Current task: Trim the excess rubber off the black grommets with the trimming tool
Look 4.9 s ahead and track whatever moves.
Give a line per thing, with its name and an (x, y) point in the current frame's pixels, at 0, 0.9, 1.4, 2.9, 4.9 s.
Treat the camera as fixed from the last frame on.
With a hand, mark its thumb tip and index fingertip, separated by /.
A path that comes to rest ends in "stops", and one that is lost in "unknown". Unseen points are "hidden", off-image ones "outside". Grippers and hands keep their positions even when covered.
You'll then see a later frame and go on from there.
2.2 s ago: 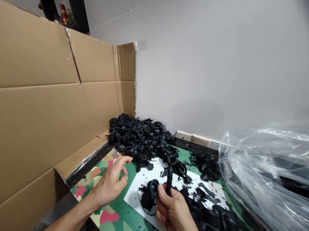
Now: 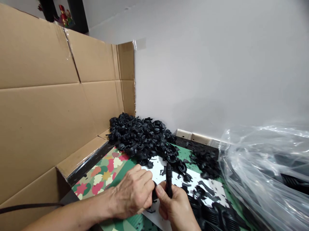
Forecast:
black ribbed rubber grommet: (154, 192) (152, 188) (144, 185) (151, 190) (153, 204)
left hand: (151, 187)/(152, 197) (152, 201)/(154, 178) (142, 193)/(148, 180) (152, 192)/(152, 184) (154, 202)/(155, 200)
right hand: (155, 182)/(160, 197) (157, 180)/(156, 193) (155, 183)/(153, 189) (157, 182)/(161, 196) unknown

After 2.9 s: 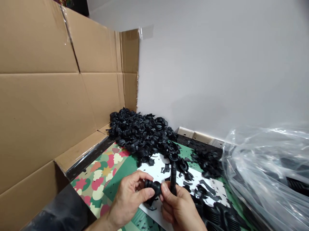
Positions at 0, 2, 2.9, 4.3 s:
black-handled trimming tool: (173, 180) hidden (172, 184) (176, 189)
black ribbed rubber grommet: (153, 188) (155, 203) (152, 189) (153, 184)
left hand: (154, 191)/(154, 182) (156, 201)/(158, 200) (155, 196)/(158, 185) (151, 170)/(149, 185)

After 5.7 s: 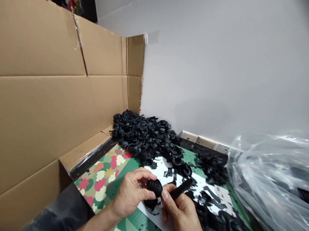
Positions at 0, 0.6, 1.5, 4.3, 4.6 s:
black-handled trimming tool: (180, 190) (180, 189) (180, 198) hidden hidden
black ribbed rubber grommet: (154, 187) (155, 189) (157, 187) (154, 182) (163, 187)
left hand: (157, 198)/(157, 180) (157, 195)/(155, 180) (158, 166)/(154, 185) (157, 190)/(154, 177) (165, 197)/(161, 180)

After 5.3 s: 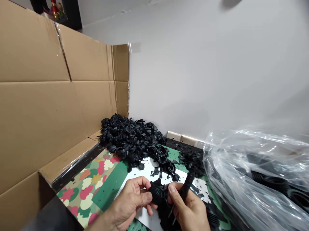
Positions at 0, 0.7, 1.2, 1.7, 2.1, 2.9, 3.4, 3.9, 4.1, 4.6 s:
black-handled trimming tool: hidden (167, 194) (193, 162) (183, 181) (176, 181) (168, 180) (177, 167) (182, 173) (188, 173) (182, 196)
black ribbed rubber grommet: (156, 194) (154, 199) (162, 205) (150, 169) (156, 173) (156, 186) (142, 178) (141, 177) (141, 178) (142, 183)
left hand: (158, 195)/(151, 192) (156, 208)/(155, 205) (169, 213)/(161, 220) (147, 167)/(148, 171) (153, 172)/(150, 172) (163, 188)/(156, 190) (143, 174)/(144, 172) (136, 166)/(145, 172) (136, 169)/(144, 177) (139, 175)/(146, 179)

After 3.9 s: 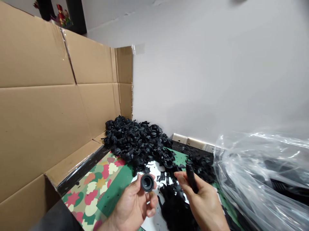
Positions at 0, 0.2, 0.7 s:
black-handled trimming tool: (192, 180) (199, 181) (194, 206)
black ribbed rubber grommet: (147, 183) (148, 184) (149, 190)
left hand: (142, 171)/(152, 178) (142, 174)/(151, 183) (146, 180)/(153, 185)
right hand: (177, 174)/(174, 176) (185, 173)/(178, 176) (190, 179)/(176, 191)

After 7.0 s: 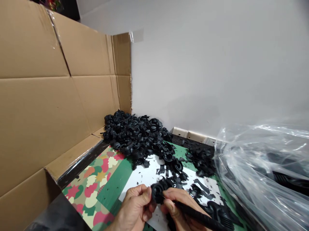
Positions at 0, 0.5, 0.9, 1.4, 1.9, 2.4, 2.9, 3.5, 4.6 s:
black-handled trimming tool: hidden hidden hidden (173, 189) (178, 186) (169, 189) (178, 193) (156, 199) (188, 190)
black ribbed rubber grommet: (157, 193) (155, 192) (153, 192) (158, 200) (160, 196) (159, 198) (158, 194) hidden (127, 181)
left hand: (154, 187)/(149, 199) (153, 187)/(148, 199) (152, 186)/(148, 198) (159, 191)/(155, 202) (161, 187)/(152, 199) (162, 189)/(152, 200) (159, 185)/(150, 197) (156, 200)/(155, 204) (129, 181)/(122, 185)

